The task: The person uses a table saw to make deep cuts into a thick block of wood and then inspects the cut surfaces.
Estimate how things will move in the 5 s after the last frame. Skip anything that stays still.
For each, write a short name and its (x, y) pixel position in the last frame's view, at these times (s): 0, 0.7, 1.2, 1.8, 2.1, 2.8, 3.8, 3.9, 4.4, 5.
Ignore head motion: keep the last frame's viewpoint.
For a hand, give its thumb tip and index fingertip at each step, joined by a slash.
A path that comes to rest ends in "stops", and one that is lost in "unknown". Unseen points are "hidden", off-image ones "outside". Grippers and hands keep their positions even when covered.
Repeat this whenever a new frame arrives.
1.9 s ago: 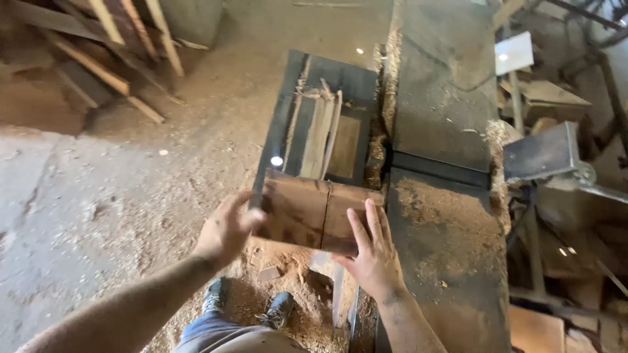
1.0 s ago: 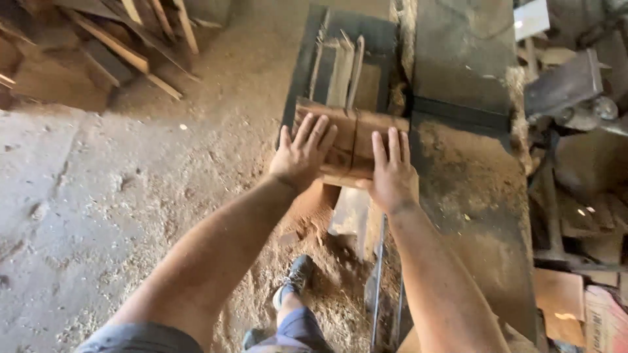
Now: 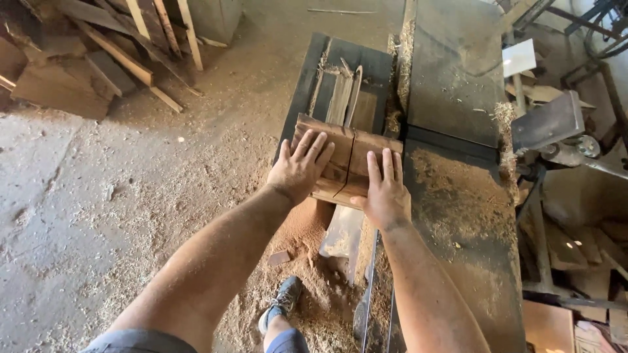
thick wooden block: (341, 161) (343, 154) (345, 144) (346, 135) (347, 134) (347, 129) (349, 121) (349, 120) (350, 115) (350, 109)
left hand: (312, 190)/(330, 147) (313, 185)/(331, 141) (316, 178)/(333, 133) (318, 166)/(337, 122) (317, 160)/(338, 121) (323, 158)/(341, 113) (323, 151)/(342, 106) (323, 151)/(342, 105) (324, 145)/(342, 101) (325, 139)/(343, 94)
right hand: (353, 201)/(372, 154) (353, 192)/(372, 148) (354, 185)/(371, 141) (356, 176)/(373, 131) (358, 172)/(375, 128) (359, 167)/(378, 122) (361, 158)/(378, 113) (360, 157)/(378, 112) (361, 152)/(379, 107) (361, 146)/(378, 101)

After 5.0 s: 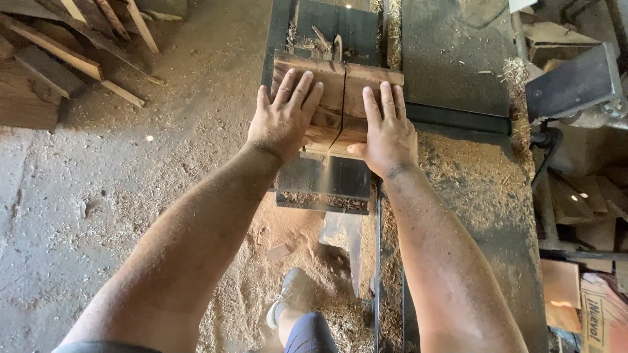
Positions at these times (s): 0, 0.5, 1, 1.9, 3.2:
thick wooden block: (332, 104) (333, 92) (315, 92) (296, 85) (287, 85)
sawn-off wooden block half: hidden hidden (372, 98) (339, 125) (347, 168)
left hand: (305, 145)/(320, 87) (304, 137)/(320, 79) (308, 118)/(319, 79) (293, 106)/(305, 77) (277, 152)/(288, 112)
right hand: (351, 148)/(367, 90) (355, 137)/(369, 76) (365, 69)/(376, 49) (313, 156)/(365, 124) (334, 205)/(386, 155)

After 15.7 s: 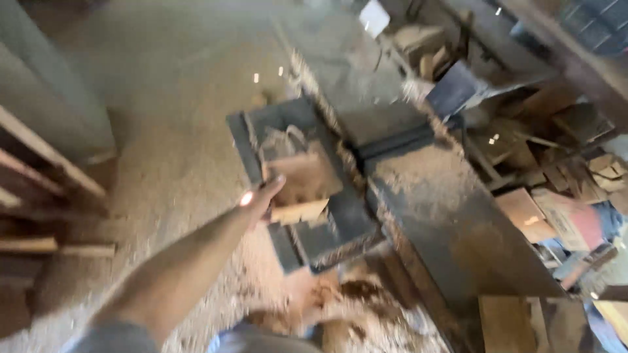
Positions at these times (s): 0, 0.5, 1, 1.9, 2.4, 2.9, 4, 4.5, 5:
thick wooden block: (299, 183) (295, 197) (292, 242) (287, 241) (329, 248) (337, 255) (302, 246) (308, 245) (313, 246)
left hand: (286, 174)/(271, 180) (286, 192)/(266, 198) (284, 239)/(282, 232) (263, 257)/(273, 237) (258, 246)/(265, 239) (263, 291)/(267, 281) (274, 262)/(270, 230) (280, 261)/(280, 232) (290, 257)/(287, 230)

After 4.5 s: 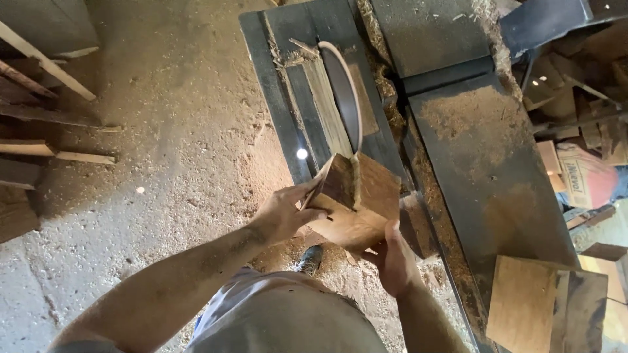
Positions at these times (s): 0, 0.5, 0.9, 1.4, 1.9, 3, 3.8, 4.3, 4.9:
thick wooden block: (355, 202) (359, 203) (360, 205) (368, 207) (361, 206) (356, 208) (352, 208) (335, 205) (338, 199)
left hand: (322, 216)/(320, 181) (332, 212)/(327, 179) (335, 216)/(336, 184) (331, 226)/(331, 191) (325, 223)/(327, 189) (322, 216)/(324, 186) (322, 226)/(321, 190) (309, 225)/(303, 208) (310, 230)/(291, 179)
right hand: (395, 223)/(362, 218) (398, 211)/(381, 205) (395, 217)/(385, 206) (396, 231)/(398, 204) (392, 229)/(389, 207) (383, 225)/(377, 213) (386, 231)/(374, 215) (351, 214)/(355, 209) (370, 229)/(363, 232)

